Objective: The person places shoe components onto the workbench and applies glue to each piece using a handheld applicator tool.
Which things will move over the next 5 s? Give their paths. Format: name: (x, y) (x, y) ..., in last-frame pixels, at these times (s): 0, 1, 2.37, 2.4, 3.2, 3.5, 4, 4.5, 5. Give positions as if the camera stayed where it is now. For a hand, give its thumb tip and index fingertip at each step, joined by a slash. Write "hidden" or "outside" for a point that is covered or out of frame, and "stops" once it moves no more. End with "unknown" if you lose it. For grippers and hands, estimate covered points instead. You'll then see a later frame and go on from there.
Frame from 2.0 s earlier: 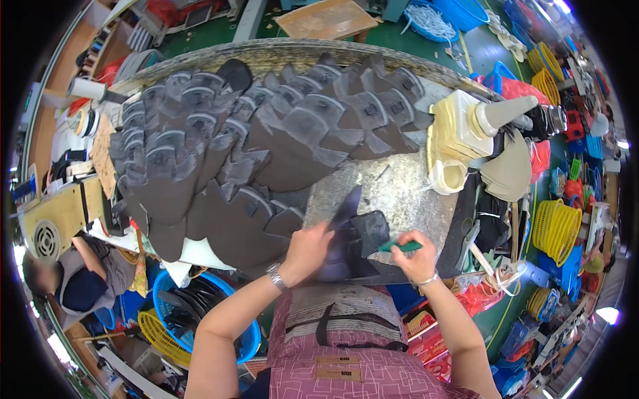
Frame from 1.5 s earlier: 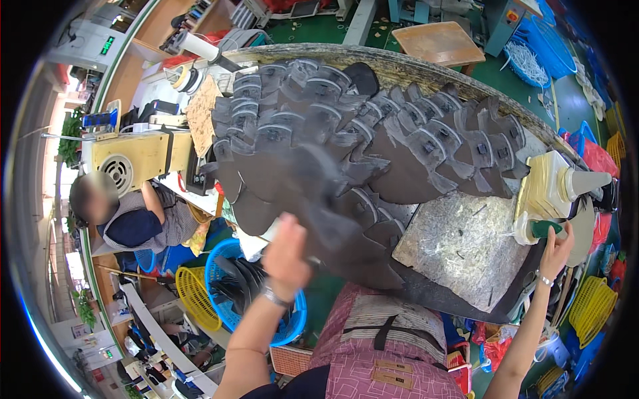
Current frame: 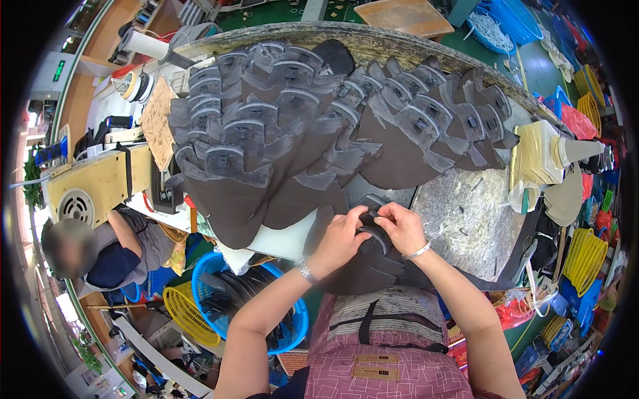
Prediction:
green glue applicator: (525, 201) (525, 201) (486, 191) (487, 188) (501, 237) (482, 223) (481, 215) (467, 266) (537, 200)
dark brown shoe upper: (357, 263) (381, 266) hidden hidden (441, 224) (434, 224) stops
left hand: (368, 237)/(365, 213) (368, 238)/(369, 228) unknown
right hand: (378, 218)/(382, 214) (385, 248)/(391, 228) (486, 186)/(489, 184) (483, 181)/(487, 180) (499, 231)/(504, 235) (476, 223)/(487, 225) (477, 217)/(482, 213) (458, 274)/(469, 271) (540, 204)/(538, 201)

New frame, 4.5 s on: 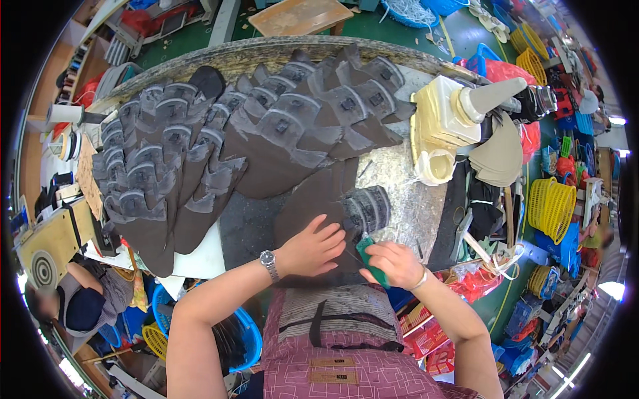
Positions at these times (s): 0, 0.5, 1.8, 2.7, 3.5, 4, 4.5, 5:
green glue applicator: (371, 259) (455, 168) (470, 203) (467, 220) (377, 217) (365, 220) (472, 208) (442, 257)
dark brown shoe upper: (321, 221) (327, 224) (405, 268) (207, 226) (140, 234) stops
dark brown shoe upper: hidden hidden (328, 225) (328, 225) (327, 214) (324, 221) (414, 276) (402, 253)
left hand: (334, 267)/(344, 246) (310, 276)/(329, 257) (378, 275)/(389, 251) (224, 273)/(224, 247) (321, 266)/(339, 243) (325, 272)/(338, 249) (370, 286)/(389, 268) (386, 245)/(391, 231)
right hand: (366, 269)/(374, 264) (460, 171)/(459, 169) (485, 207)/(480, 203) (483, 211)/(476, 213) (380, 218)/(385, 213) (375, 227)/(376, 221) (484, 215)/(479, 209) (434, 255)/(438, 255)

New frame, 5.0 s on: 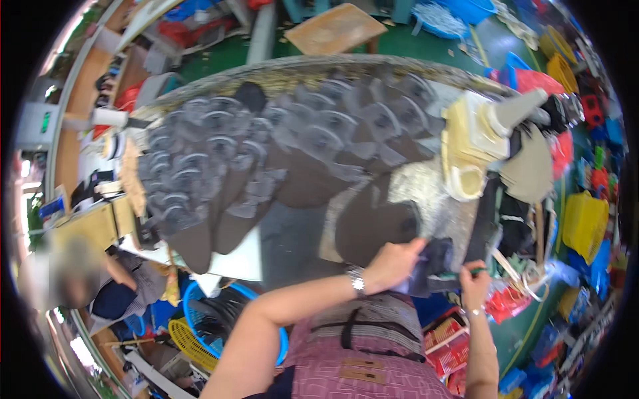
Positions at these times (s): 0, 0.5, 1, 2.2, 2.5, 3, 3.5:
green glue applicator: (469, 271) (493, 202) (421, 222) (461, 235) (465, 231) (436, 255) (466, 220)
dark brown shoe upper: (429, 265) (240, 95) (236, 110) stops
dark brown shoe upper: (374, 221) (374, 221) (374, 224) (379, 221) (386, 265) (377, 260) (231, 134)
left hand: (416, 258)/(421, 244) (220, 128)/(229, 100) (357, 270)/(373, 253) (368, 251)/(380, 238) (366, 259)/(367, 243) (361, 257)/(364, 247) (264, 182)/(262, 158)
right hand: (462, 270)/(466, 270) (502, 205)/(499, 203) (421, 218)/(427, 217) (466, 237)/(462, 235) (475, 231)/(471, 230) (435, 250)/(443, 247) (470, 232)/(469, 220)

